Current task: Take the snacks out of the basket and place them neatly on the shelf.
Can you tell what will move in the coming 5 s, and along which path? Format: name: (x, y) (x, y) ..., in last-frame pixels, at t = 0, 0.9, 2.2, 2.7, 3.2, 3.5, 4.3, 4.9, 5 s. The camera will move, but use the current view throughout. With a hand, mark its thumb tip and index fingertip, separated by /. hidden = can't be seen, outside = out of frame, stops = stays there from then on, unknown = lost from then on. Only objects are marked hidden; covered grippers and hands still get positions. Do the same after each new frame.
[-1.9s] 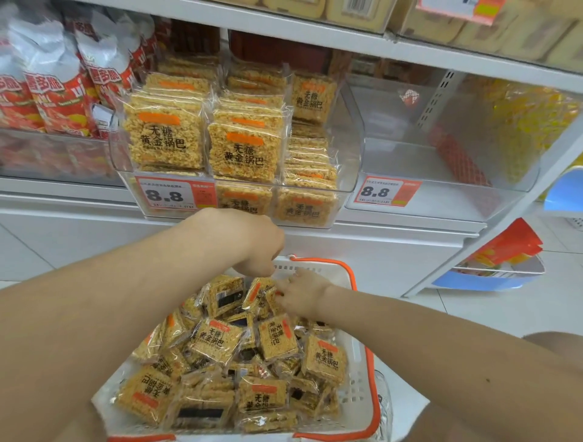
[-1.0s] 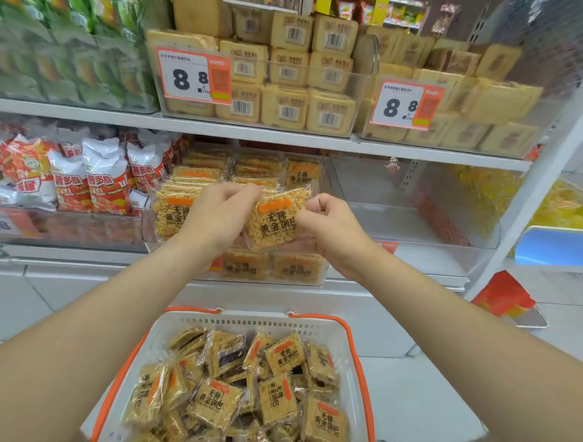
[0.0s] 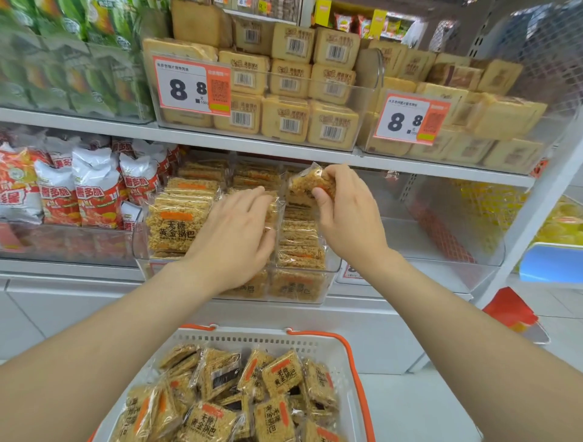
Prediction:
rice cracker packet with orange label: (310, 184) (295, 189) (302, 196) stops
rice cracker packet with orange label: (323, 435) (323, 435) (323, 435) (323, 435) (305, 432) (284, 376) (377, 225) (361, 219) (356, 216)
left hand: (271, 227)/(270, 197) (271, 235)/(261, 212) (299, 311)/(279, 317) unknown
right hand: (318, 190)/(323, 180) (308, 191)/(294, 174) (332, 298)/(338, 312) unknown

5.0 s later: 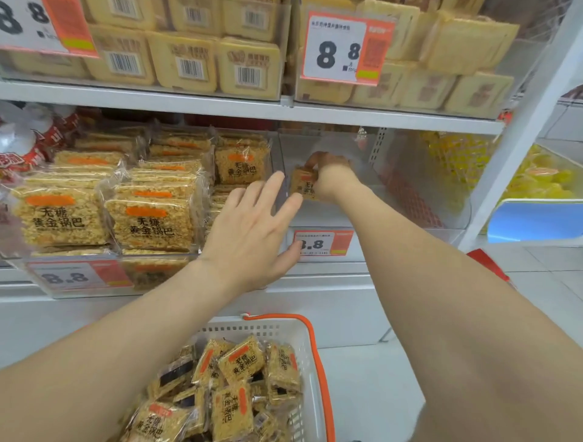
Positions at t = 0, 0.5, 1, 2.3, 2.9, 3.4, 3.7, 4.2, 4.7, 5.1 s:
rice cracker packet with orange label: (306, 184) (291, 175) (289, 177) (296, 172) stops
rice cracker packet with orange label: hidden hidden hidden hidden outside outside (233, 401) (199, 326) (226, 146) (226, 159)
left hand: (296, 240)/(290, 197) (287, 238)/(269, 225) (283, 243)/(272, 229) (250, 332)/(241, 330) outside outside (227, 391)/(243, 375) (176, 293)/(200, 279) (179, 189)/(173, 169) (203, 213)/(174, 178)
right hand: (318, 186)/(309, 170) (311, 165)/(298, 162) (300, 178)/(290, 173) (319, 174)/(316, 179) (247, 391)/(250, 404) (253, 360)/(255, 368) (238, 360)/(244, 351) (194, 319)/(215, 291) (231, 146)/(252, 131) (268, 172)/(254, 158)

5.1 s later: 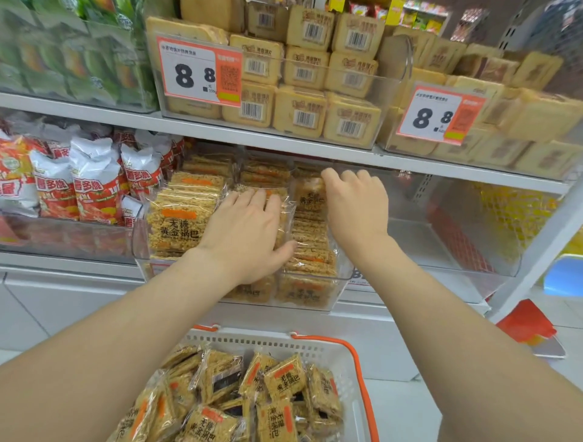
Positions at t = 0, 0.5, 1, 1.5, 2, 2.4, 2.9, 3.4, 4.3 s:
left hand: (298, 238)/(270, 204) (308, 219)/(270, 202) (314, 231)/(277, 184) (307, 231)/(272, 185) (304, 230)/(275, 181) (298, 230)/(272, 198) (252, 243)/(246, 198) (218, 347)/(189, 348) (172, 404)/(177, 399)
right hand: (346, 206)/(337, 193) (327, 192)/(323, 173) (322, 210)/(327, 178) (320, 201)/(316, 182) (326, 210)/(316, 196) (322, 219)/(318, 176) (284, 261)/(285, 267) (259, 364)/(263, 374) (240, 356)/(234, 357)

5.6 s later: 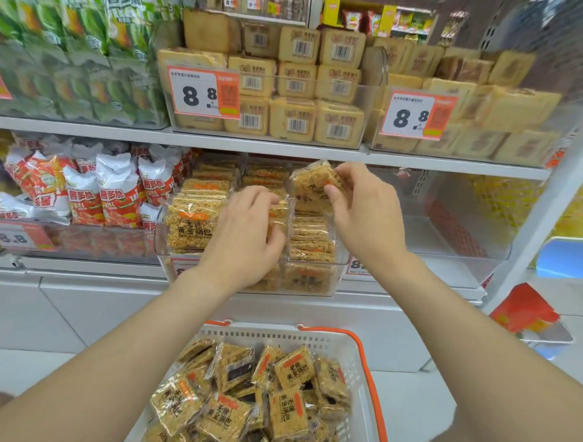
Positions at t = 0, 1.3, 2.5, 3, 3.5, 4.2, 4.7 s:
rice cracker packet with orange label: (318, 185) (309, 203) (314, 200) (314, 200) (314, 200) (314, 200) hidden
rice cracker packet with orange label: (176, 402) (176, 402) (180, 406) (185, 395) (274, 329) (314, 229) (312, 198)
left hand: (277, 224)/(277, 198) (278, 239)/(274, 198) (174, 422)/(199, 379) (173, 419)/(194, 391) (261, 308)/(271, 304) (282, 220)/(283, 211) (294, 238)/(279, 193)
right hand: (331, 184)/(337, 175) (323, 224)/(313, 211) (235, 341)/(229, 342) (235, 342)/(230, 340) (294, 302)/(294, 305) (317, 214)/(318, 210) (319, 194)/(322, 187)

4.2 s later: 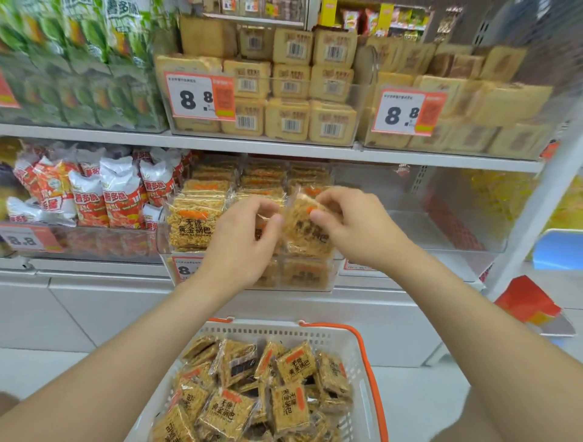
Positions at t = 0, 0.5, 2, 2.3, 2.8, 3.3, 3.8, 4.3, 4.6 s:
rice cracker packet with orange label: (309, 225) (307, 195) (299, 201) (305, 206) (312, 206) stops
rice cracker packet with orange label: (200, 348) hidden hidden hidden hidden (203, 360) (215, 346) (279, 329) (284, 281)
left hand: (278, 217)/(279, 209) (291, 234)/(276, 191) (288, 234)/(272, 202) (285, 232)/(275, 191) (258, 278)/(257, 278) (209, 364)/(203, 356) (203, 339)/(216, 343) (276, 306)/(284, 304) (275, 254)/(283, 256)
right hand: (312, 211)/(313, 207) (314, 192)/(318, 185) (292, 198)/(306, 189) (322, 210)/(317, 193) (288, 250)/(291, 259) (242, 318)/(249, 321) (237, 307)/(245, 308) (286, 335)/(289, 301) (271, 319)/(269, 261)

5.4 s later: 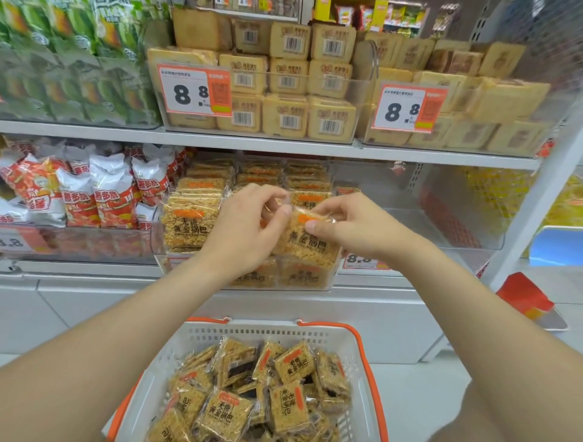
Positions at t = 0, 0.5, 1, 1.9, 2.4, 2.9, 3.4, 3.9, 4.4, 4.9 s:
rice cracker packet with orange label: (308, 237) (309, 196) (303, 205) (310, 210) (310, 210) (310, 210) (310, 210) (310, 210) (310, 210) hidden
rice cracker packet with orange label: outside outside outside outside outside (254, 428) (258, 303) (269, 260) (280, 251) (305, 215)
left hand: (286, 206)/(290, 198) (287, 230)/(259, 200) (289, 229)/(256, 208) (270, 279)/(246, 301) unknown
right hand: (306, 222)/(306, 224) (321, 186)/(323, 175) (314, 197)/(315, 188) (284, 284)/(286, 295) unknown

